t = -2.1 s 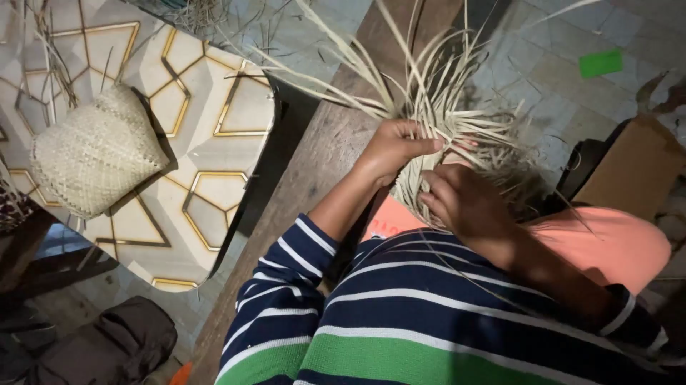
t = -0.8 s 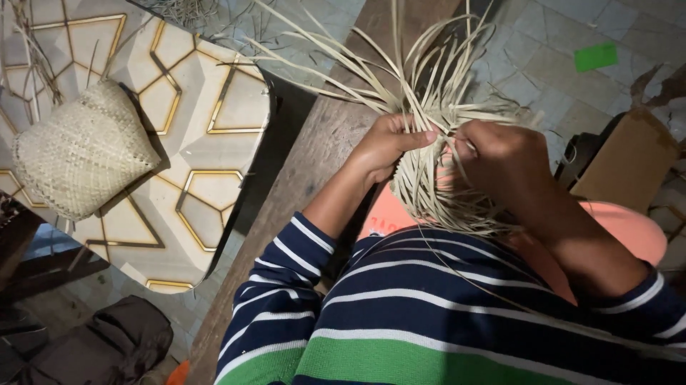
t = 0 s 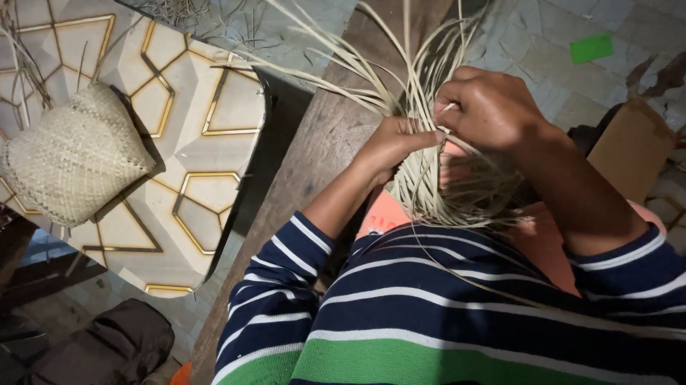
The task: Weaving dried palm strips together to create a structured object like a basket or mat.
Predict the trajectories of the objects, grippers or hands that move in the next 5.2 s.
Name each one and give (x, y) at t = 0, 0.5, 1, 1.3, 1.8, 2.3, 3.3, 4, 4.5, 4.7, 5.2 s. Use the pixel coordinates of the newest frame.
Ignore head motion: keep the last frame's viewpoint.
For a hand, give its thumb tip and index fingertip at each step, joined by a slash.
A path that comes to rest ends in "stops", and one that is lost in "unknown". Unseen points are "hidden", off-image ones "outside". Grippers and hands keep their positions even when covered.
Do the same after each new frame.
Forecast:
partly woven palm strip basket: (437, 156) (440, 155) (440, 158) (437, 161) (435, 159) (433, 159) (429, 152) (429, 154) (425, 149) (421, 152) (419, 139)
left hand: (443, 138)/(440, 134) (436, 140)/(437, 138) (443, 135)/(436, 139) (439, 142)/(427, 151) (437, 145)/(440, 132) (424, 141)/(421, 137) (409, 131)/(406, 124) (407, 132)/(406, 127) (412, 130)/(410, 125) (413, 133)/(407, 131) (405, 123)/(405, 121)
right hand: (441, 110)/(439, 108) (437, 103)/(443, 95) (458, 152)/(449, 153) (441, 146)/(436, 143) (410, 117)/(405, 116) (435, 125)/(434, 133) (446, 100)/(440, 87) (444, 144)/(442, 141) (433, 119)/(421, 100) (411, 101)/(395, 111) (379, 131)/(376, 116)

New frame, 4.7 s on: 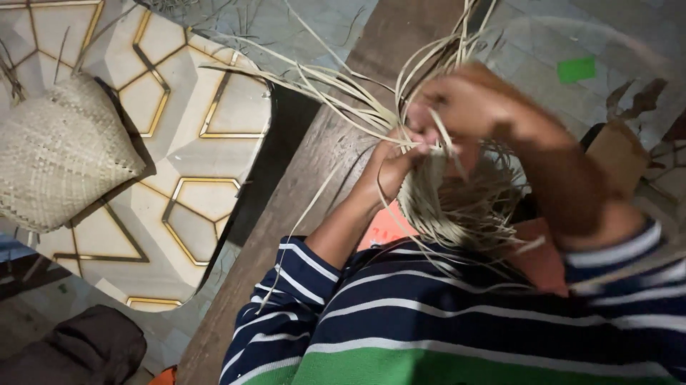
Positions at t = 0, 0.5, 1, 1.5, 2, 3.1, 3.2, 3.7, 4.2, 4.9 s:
left hand: (428, 148)/(421, 145) (419, 137)/(418, 135) (420, 138)/(419, 135) (422, 140)/(422, 135) (426, 142)/(423, 141) (429, 144)/(428, 143) (430, 144)/(430, 145) (434, 150)/(433, 144) (437, 150)/(436, 146) (440, 148)/(437, 143)
right hand: (432, 117)/(415, 126) (406, 148)/(404, 132) (464, 173)/(470, 137) (473, 162)/(466, 159) (492, 157)/(487, 143) (447, 140)/(452, 132) (446, 138)/(447, 128) (500, 144)/(459, 131) (458, 167)/(450, 157) (476, 147)/(474, 141)

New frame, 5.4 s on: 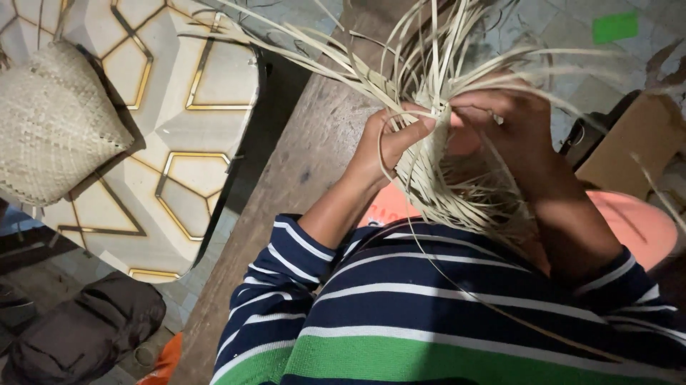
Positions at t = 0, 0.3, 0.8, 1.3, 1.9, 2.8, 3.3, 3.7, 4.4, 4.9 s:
left hand: (433, 122)/(433, 117) (435, 123)/(433, 121) (434, 120)/(432, 119) (438, 124)/(434, 122) (431, 122)/(422, 118) (431, 122)/(423, 117) (438, 126)/(428, 118) (442, 131)/(435, 130) (435, 131)/(424, 136) (430, 115)/(434, 121)
right hand: (456, 106)/(451, 103) (455, 107)/(460, 100) (442, 105)/(450, 104) (454, 101)/(452, 100) (443, 85)/(440, 92) (471, 111)/(465, 96) (461, 105)/(475, 90) (452, 95)/(459, 93) (446, 87)/(440, 104) (460, 133)/(456, 138)

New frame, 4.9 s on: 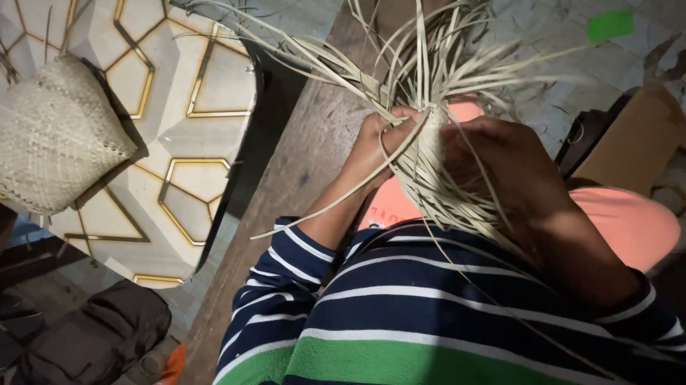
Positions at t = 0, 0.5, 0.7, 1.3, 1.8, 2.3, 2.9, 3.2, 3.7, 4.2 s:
left hand: (420, 116)/(424, 122) (424, 118)/(425, 122) (424, 118)/(425, 121) (426, 118)/(424, 118) (429, 120)/(417, 120) (430, 123)/(420, 124) (427, 126)/(415, 130) (427, 128)/(411, 132) (420, 125)/(424, 122) (427, 128)/(428, 128)
right hand: (447, 132)/(444, 137) (459, 140)/(445, 134) (462, 141)/(451, 134) (460, 145)/(451, 143) (460, 128)/(455, 130) (442, 97)/(444, 91) (440, 87)/(439, 84) (438, 85)/(438, 86) (482, 114)/(471, 106) (455, 121)/(455, 114)

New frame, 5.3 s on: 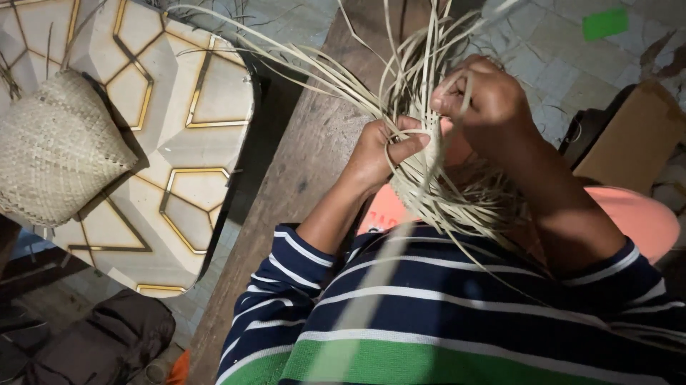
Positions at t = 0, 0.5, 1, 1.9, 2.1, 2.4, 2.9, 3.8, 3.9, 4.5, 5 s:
partly woven palm strip basket: (435, 149) (437, 147) (437, 150) (438, 153) (438, 153) (439, 153) (438, 153) (446, 158) (443, 156) (447, 138) (447, 151)
left hand: (428, 138)/(425, 135) (421, 140)/(424, 127) (428, 141)/(427, 132) (425, 146)/(429, 138) (431, 144)/(429, 139) (432, 142)/(429, 135) (430, 140)/(440, 129) (434, 141)/(429, 135) (433, 138)/(429, 132) (453, 113)/(440, 110) (449, 118)/(439, 124)
right hand: (439, 98)/(441, 100) (447, 86)/(468, 79) (438, 98)/(444, 110) (426, 109)/(448, 111) (434, 112)/(444, 113) (433, 112)/(453, 121) (432, 112)/(446, 101) outside outside (427, 143)/(454, 135) (438, 144)/(446, 125)

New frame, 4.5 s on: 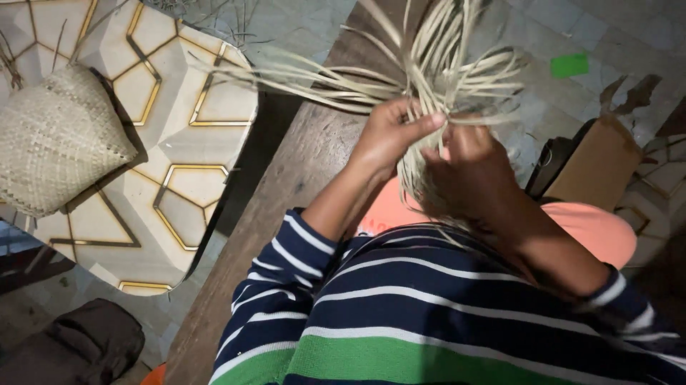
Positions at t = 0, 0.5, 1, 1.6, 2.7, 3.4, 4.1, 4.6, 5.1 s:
partly woven palm strip basket: (439, 141) (439, 153) (439, 155) (441, 161) (440, 157) (438, 154) (437, 161) (428, 164) (428, 164)
left hand: (446, 117)/(435, 115) (442, 124)/(432, 130) (442, 120)/(446, 131) (419, 112)/(399, 143) (434, 131)/(437, 127) (443, 131)/(438, 127) (436, 147)/(432, 150) (429, 156)/(430, 149) (429, 160)/(431, 153)
right hand: (421, 147)/(445, 140) (432, 143)/(440, 127) (446, 134)/(447, 143) (446, 129)/(448, 136) (445, 134)/(454, 139) (433, 171)/(432, 151) (471, 125)/(469, 121) (449, 135)/(467, 149) (452, 115)/(446, 106)

